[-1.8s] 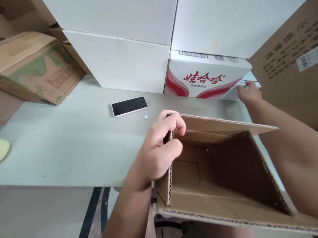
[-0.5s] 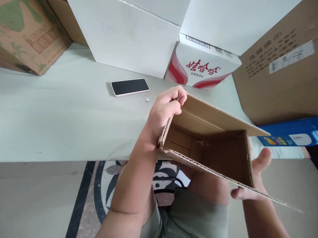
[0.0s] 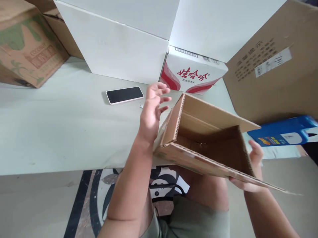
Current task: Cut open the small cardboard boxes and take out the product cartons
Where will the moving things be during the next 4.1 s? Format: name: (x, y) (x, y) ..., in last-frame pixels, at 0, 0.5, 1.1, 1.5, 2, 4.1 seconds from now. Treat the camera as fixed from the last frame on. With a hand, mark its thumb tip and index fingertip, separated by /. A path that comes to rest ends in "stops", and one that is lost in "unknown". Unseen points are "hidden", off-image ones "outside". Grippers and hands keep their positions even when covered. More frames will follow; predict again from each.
open brown cardboard box with green print: (204, 142) (258, 91) (231, 80) (228, 78) (223, 85) (223, 85)
taped brown cardboard box with green and red print: (29, 48) (29, 48) (29, 48) (29, 48) (29, 48) (173, 130)
left hand: (162, 97)/(165, 93) (160, 95)/(164, 99) (152, 98)/(157, 104) (153, 99)/(159, 105) (112, 100)/(121, 107) (138, 114)/(131, 108)
right hand: (228, 180)/(251, 143) (262, 107)/(306, 95) (225, 85)/(250, 76) (216, 81)/(244, 73) (186, 91)/(193, 82) unknown

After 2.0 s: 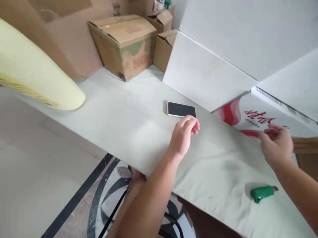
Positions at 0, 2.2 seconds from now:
taped brown cardboard box with green and red print: (125, 48) (215, 164)
left hand: (195, 119)/(198, 128) (216, 145)/(212, 136)

